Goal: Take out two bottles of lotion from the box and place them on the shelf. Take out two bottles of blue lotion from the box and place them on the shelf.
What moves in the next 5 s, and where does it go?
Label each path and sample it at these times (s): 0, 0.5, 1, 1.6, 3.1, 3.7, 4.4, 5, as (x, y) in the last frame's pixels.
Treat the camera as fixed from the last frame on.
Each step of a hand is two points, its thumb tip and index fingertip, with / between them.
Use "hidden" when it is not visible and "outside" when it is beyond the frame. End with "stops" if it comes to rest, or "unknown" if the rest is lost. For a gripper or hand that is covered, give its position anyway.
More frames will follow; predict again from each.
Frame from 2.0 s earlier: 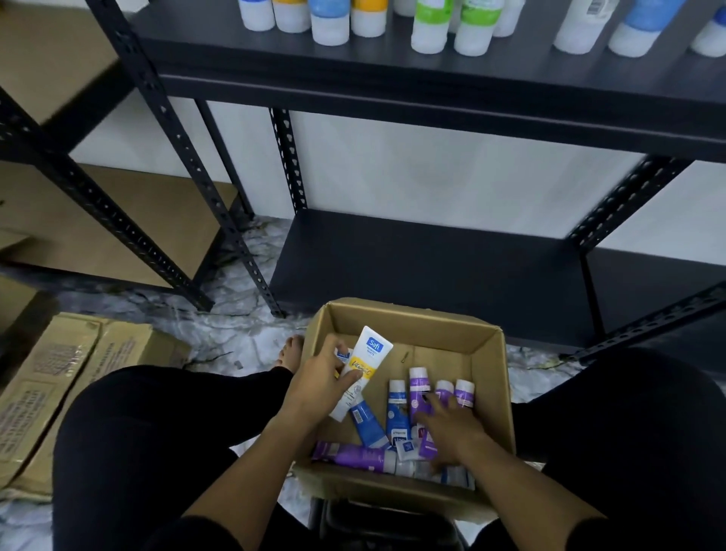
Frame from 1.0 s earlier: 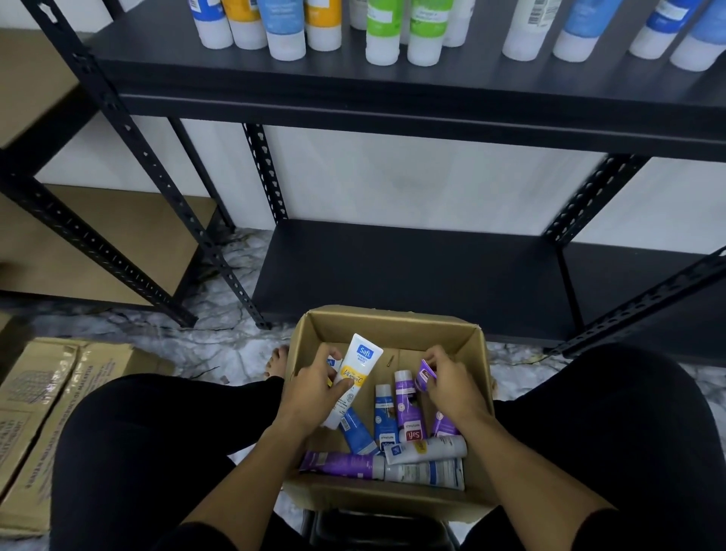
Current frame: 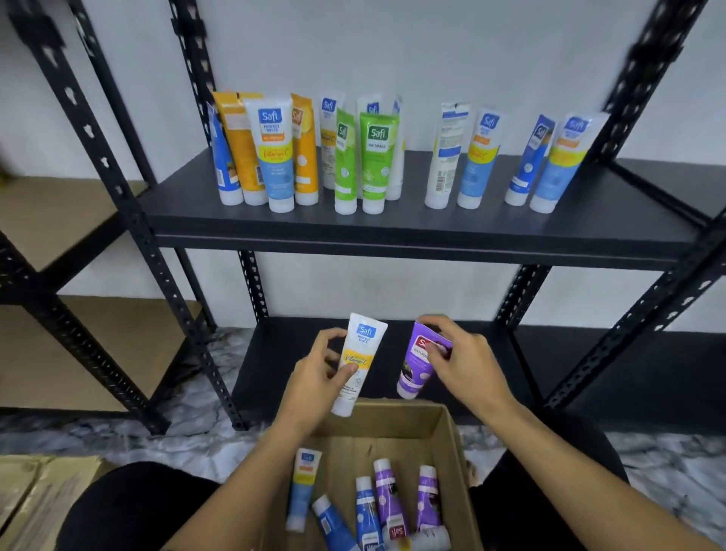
white lotion tube with yellow band: (357, 362) (396, 215) (418, 144) (422, 155) (434, 167) stops
purple lotion tube: (421, 359) (480, 203) (492, 146) (478, 167) stops
left hand: (356, 366)/(347, 334) (395, 220)/(384, 175) (419, 144)/(404, 90) (422, 154)/(408, 104) (438, 186)/(419, 143) (415, 261)/(411, 218) (341, 439)/(333, 421) (335, 497)/(345, 481)
right hand: (422, 348)/(423, 324) (503, 172)/(495, 139) (504, 102)/(506, 74) (484, 130)/(492, 103) (476, 216)/(488, 199) (458, 268)/(483, 223) (384, 455)/(386, 421) (391, 511)/(390, 483)

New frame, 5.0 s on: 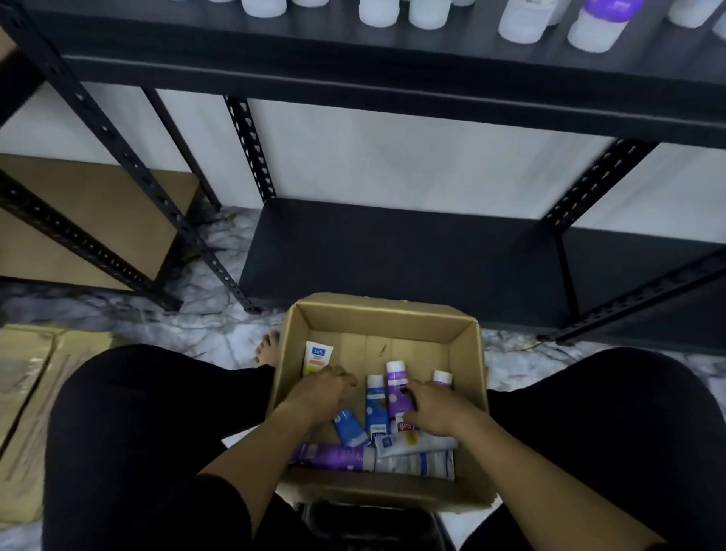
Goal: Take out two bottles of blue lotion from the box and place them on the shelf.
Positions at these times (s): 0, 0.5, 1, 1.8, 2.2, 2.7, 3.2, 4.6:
blue lotion tube: (348, 427) (350, 425) (353, 392) (329, 349) (332, 351) (333, 350) (333, 349) outside
blue lotion tube: (377, 409) (377, 409) (377, 409) (376, 417) (376, 417) (382, 409) (386, 371) outside
left hand: (345, 395)/(357, 379) (343, 409)/(359, 390) (341, 392)/(350, 370) (329, 359)/(316, 350) (331, 361)/(320, 350) (333, 359)/(321, 344) (333, 359)/(319, 344) outside
right hand: (403, 416)/(404, 387) (401, 410)/(400, 383) (398, 393)/(395, 377) (383, 392)/(356, 374) (376, 393)/(357, 377) (394, 399)/(383, 376) (399, 380)/(403, 363) outside

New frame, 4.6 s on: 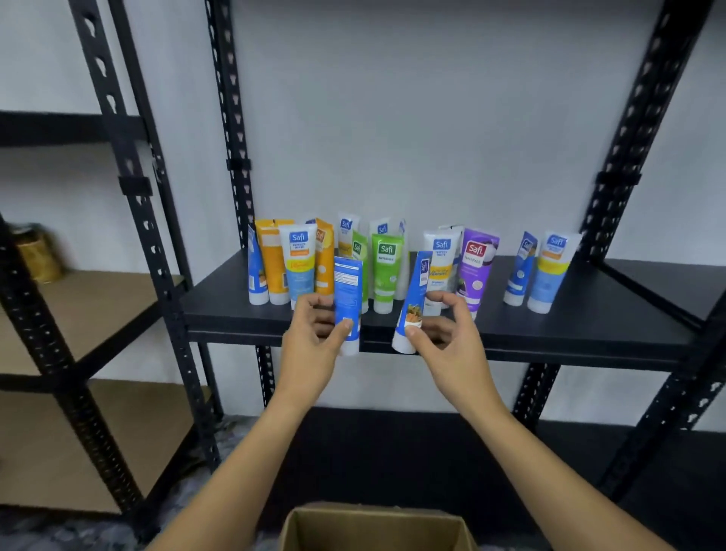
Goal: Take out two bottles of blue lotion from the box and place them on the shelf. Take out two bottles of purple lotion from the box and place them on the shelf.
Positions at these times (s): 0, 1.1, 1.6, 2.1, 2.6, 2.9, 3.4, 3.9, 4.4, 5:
blue lotion tube: (348, 303) (536, 287) (520, 285) (524, 290) stops
blue lotion tube: (414, 302) (597, 276) (582, 285) (568, 290) (557, 292) stops
left hand: (350, 319)/(334, 304) (551, 298)/(536, 281) (535, 297)/(521, 284) (540, 342)/(522, 303) (535, 366)/(512, 332) (540, 361)/(519, 318) (513, 368)/(503, 321) (381, 467)/(372, 425) outside/(331, 550) outside
right hand: (407, 328)/(424, 297) (585, 294)/(614, 270) (573, 304)/(601, 279) (561, 308)/(586, 285) (548, 308)/(576, 293) (545, 311)/(576, 294) (538, 351)/(562, 325) (437, 438)/(446, 398) outside outside

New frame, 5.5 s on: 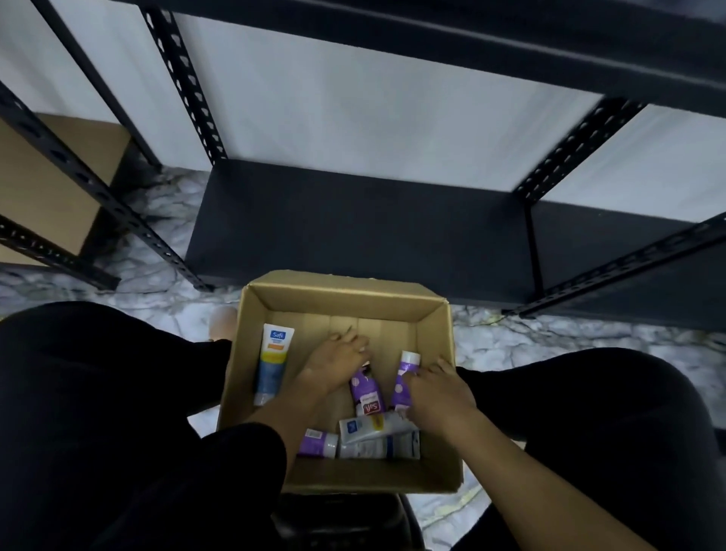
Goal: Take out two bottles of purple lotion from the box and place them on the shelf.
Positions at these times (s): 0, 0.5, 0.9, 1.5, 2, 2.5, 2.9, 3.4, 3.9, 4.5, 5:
purple lotion tube: (364, 389) (350, 388) (324, 367) (323, 371) (324, 372) (317, 361) (313, 346) (310, 303) outside hidden hidden
purple lotion tube: (405, 383) (402, 385) (404, 392) (403, 392) (403, 387) (388, 361) (386, 351) (387, 304) (357, 91) hidden outside
left hand: (355, 366)/(370, 348) (332, 376)/(336, 356) (314, 379)/(297, 366) (307, 388)/(294, 370) (308, 386)/(302, 366) (303, 374)/(299, 351) (302, 364)/(294, 347) (308, 336)/(294, 314) (169, 138)/(119, 74) unknown
right hand: (402, 402)/(406, 379) (412, 389)/(400, 370) (405, 366)/(389, 357) (393, 369)/(387, 368) (405, 369)/(395, 363) (403, 355)/(398, 344) (402, 364)/(402, 344) (397, 333)/(413, 306) (353, 142)/(414, 73) unknown

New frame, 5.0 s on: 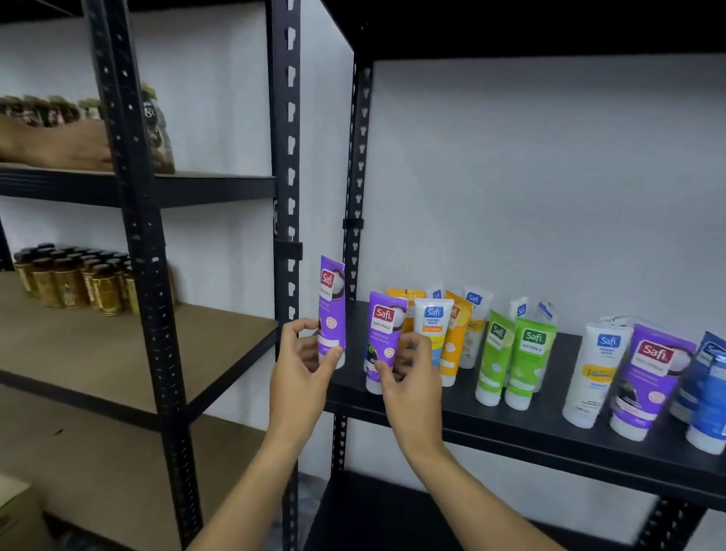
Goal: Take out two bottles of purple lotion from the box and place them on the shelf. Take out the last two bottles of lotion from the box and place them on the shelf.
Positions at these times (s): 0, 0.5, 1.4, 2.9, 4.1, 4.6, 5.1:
purple lotion tube: (332, 311) (334, 313) (346, 324) (360, 330) stops
left hand: (341, 346)/(319, 327) (344, 345)/(322, 327) (348, 350)/(338, 333) outside outside outside outside
right hand: (376, 358)/(398, 338) (370, 357)/(397, 335) (373, 363)/(398, 334) outside outside outside outside

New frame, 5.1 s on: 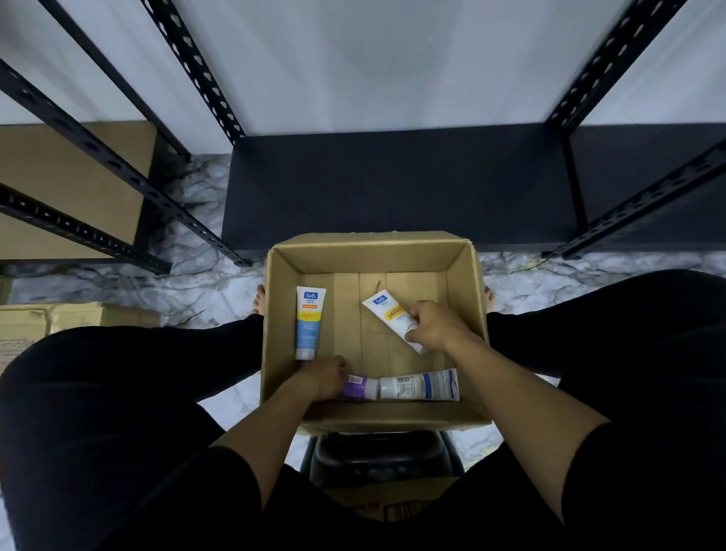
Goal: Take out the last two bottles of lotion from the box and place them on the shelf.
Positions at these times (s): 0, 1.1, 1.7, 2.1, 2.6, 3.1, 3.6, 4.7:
white lotion tube with yellow band: (395, 318) (384, 297) (396, 260) (399, 48) hidden hidden hidden hidden
purple lotion tube: (352, 386) (339, 354) (310, 301) (261, 135) hidden hidden hidden hidden
left hand: (348, 372)/(345, 362) (343, 360)/(341, 344) (305, 305)/(318, 282) (243, 137)/(266, 89) unknown
right hand: (408, 337)/(412, 320) (395, 319)/(398, 291) (412, 291)/(409, 244) (409, 161)/(427, 61) unknown

